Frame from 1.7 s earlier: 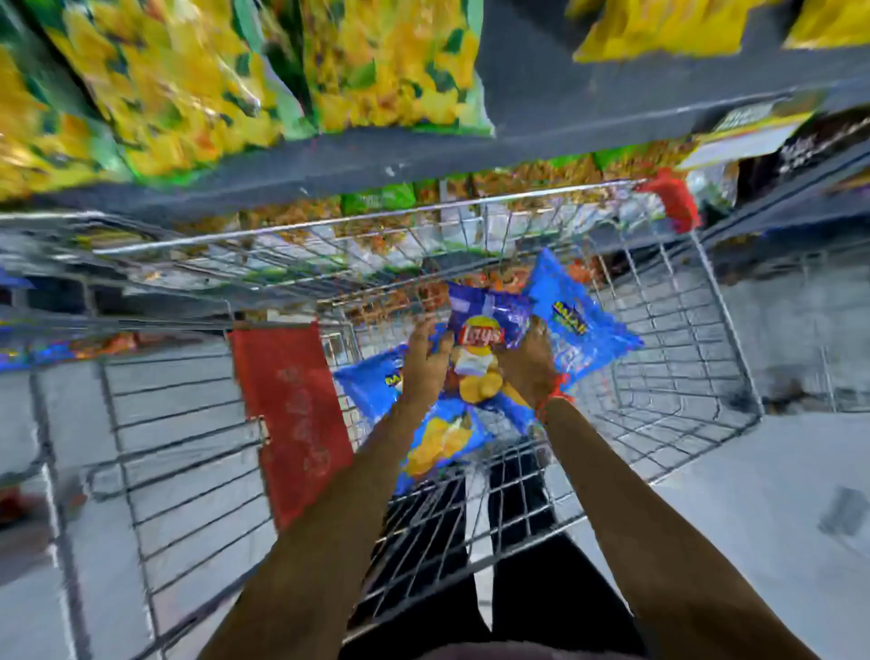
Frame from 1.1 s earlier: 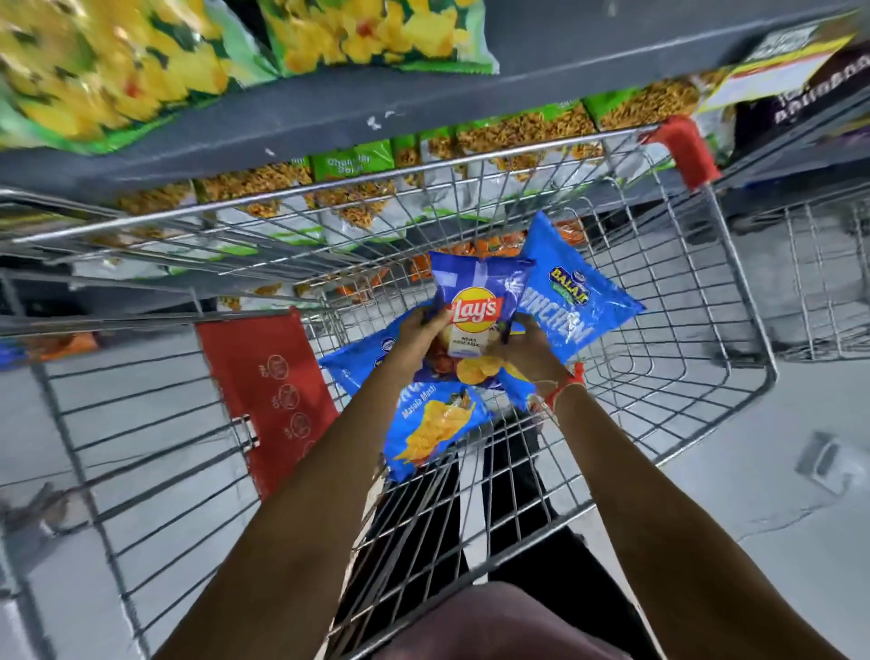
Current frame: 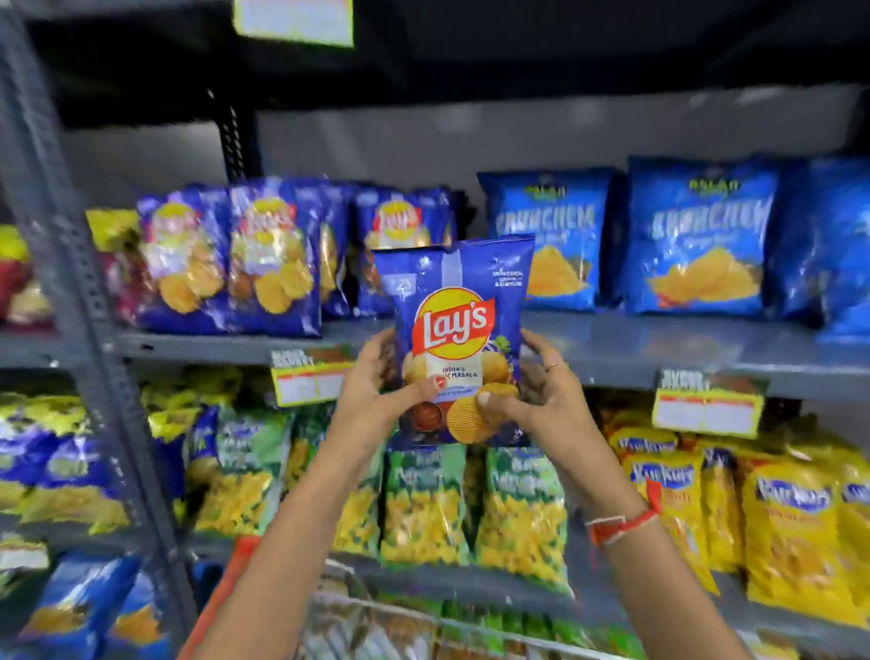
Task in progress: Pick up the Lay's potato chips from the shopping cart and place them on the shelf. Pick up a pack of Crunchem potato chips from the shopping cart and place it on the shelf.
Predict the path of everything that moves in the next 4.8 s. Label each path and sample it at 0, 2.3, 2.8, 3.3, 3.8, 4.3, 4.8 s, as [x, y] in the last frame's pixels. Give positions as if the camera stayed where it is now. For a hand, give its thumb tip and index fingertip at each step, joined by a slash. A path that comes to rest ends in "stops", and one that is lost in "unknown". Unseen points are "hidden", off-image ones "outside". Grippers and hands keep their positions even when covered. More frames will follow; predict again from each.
dark blue Lay's chips bag: [455, 343] hidden hidden hidden hidden [395, 257] [395, 257]
blue Crunchem chips bag: hidden hidden outside outside [547, 600] [580, 350] [572, 234]

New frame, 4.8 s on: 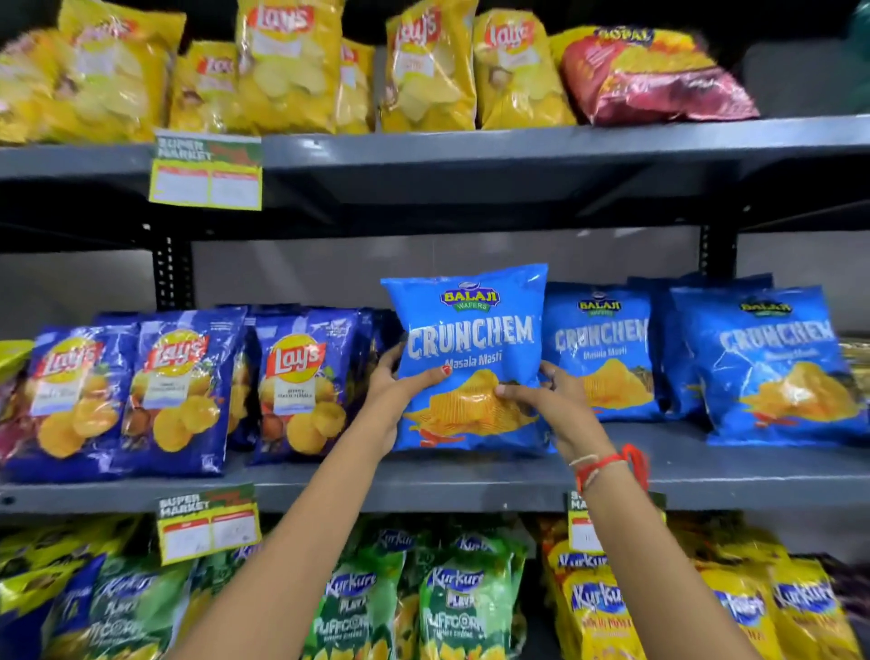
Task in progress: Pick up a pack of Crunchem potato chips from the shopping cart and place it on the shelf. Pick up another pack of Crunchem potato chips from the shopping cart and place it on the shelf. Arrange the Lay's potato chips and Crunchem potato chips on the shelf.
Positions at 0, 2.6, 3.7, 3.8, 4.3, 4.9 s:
blue Crunchem chips bag: hidden outside [650, 354] [636, 357] [612, 370] [612, 369]
left hand: [450, 373]/[418, 347] outside [644, 392]/[582, 335] [626, 388]/[571, 335] [609, 380]/[550, 337] [348, 389]/[333, 378]
right hand: [497, 393]/[507, 367] outside [703, 330]/[726, 321] [682, 341]/[692, 336] [661, 362]/[679, 352] [440, 403]/[451, 380]

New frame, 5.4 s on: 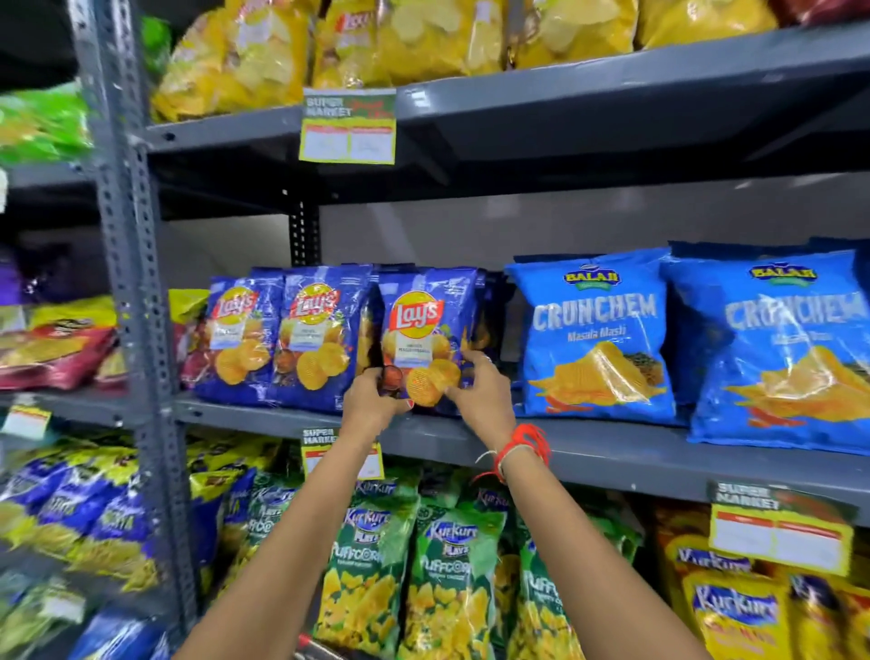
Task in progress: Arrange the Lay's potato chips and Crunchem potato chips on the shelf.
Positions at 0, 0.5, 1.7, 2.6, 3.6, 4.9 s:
blue Crunchem chips bag: [594, 335] [594, 335] [580, 340] [582, 330] [589, 341] [574, 327]
blue Crunchem chips bag: [780, 350] [780, 350] [780, 350] [780, 350] [780, 353] [800, 347]
left hand: [413, 403]/[389, 378] [400, 397]/[376, 359] [545, 406]/[526, 373] [544, 412]/[518, 372] [595, 377]/[573, 323] [545, 399]/[513, 356]
right hand: [446, 387]/[461, 353] [443, 383]/[460, 346] [538, 237]/[538, 227] [625, 361]/[690, 322] [828, 344]/[866, 321] [606, 299]/[660, 249]

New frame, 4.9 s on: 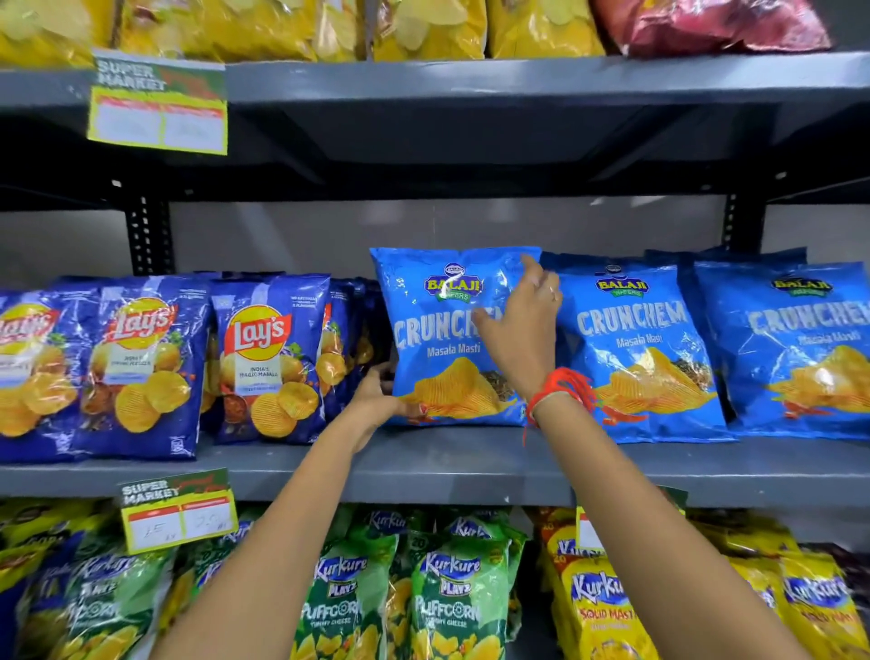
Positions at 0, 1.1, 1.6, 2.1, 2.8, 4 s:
blue Crunchem chips bag: [635, 351] [635, 351] [654, 357] [672, 337] [661, 334] [652, 331]
left hand: [426, 415]/[395, 370] [443, 393]/[378, 343] [634, 376]/[558, 362] [636, 384]/[604, 373] [634, 405]/[567, 360] [629, 394]/[558, 368]
right hand: [477, 311]/[524, 260] [487, 226]/[486, 197] [657, 353]/[668, 365] [678, 354]/[683, 341] [566, 244]/[569, 229] [685, 379]/[704, 351]

